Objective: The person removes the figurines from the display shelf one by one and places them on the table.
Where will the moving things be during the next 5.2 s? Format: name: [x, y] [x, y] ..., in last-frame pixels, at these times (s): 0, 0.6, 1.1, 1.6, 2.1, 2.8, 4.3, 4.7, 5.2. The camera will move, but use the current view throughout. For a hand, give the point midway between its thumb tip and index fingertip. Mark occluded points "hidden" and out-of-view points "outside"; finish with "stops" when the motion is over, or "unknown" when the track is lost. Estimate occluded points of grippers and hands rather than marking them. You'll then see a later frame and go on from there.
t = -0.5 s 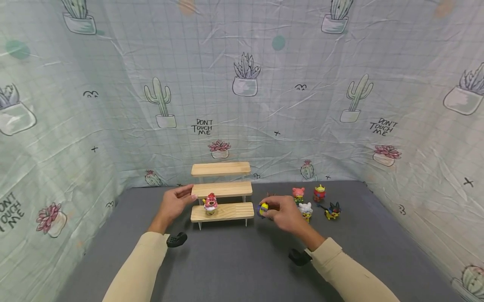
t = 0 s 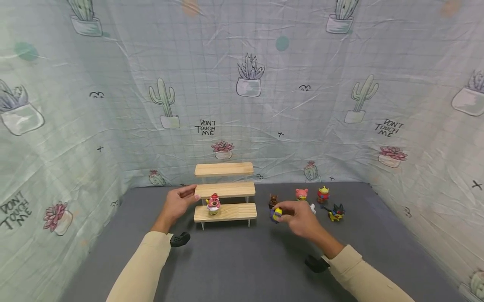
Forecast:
small yellow and blue figurine: [277, 215] [297, 221] [310, 224] [319, 224] [326, 226] [331, 227] [333, 231] stops
right hand: [274, 215] [295, 221] [308, 225] [317, 225] [324, 227] [329, 229] [330, 231] [333, 226] [321, 214]

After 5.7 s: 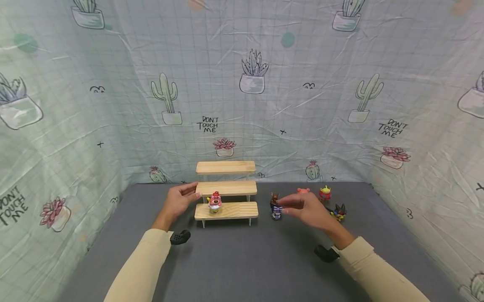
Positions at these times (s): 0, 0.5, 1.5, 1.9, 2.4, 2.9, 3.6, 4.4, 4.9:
pink and white figurine with red hat: [215, 202] [215, 202] [215, 202] [215, 203] [226, 202] [242, 205] [264, 210] [284, 215] [294, 218]
right hand: [279, 207] [253, 202] [212, 197] [211, 199] [223, 198] [241, 202] [262, 206] [284, 212] [293, 215]

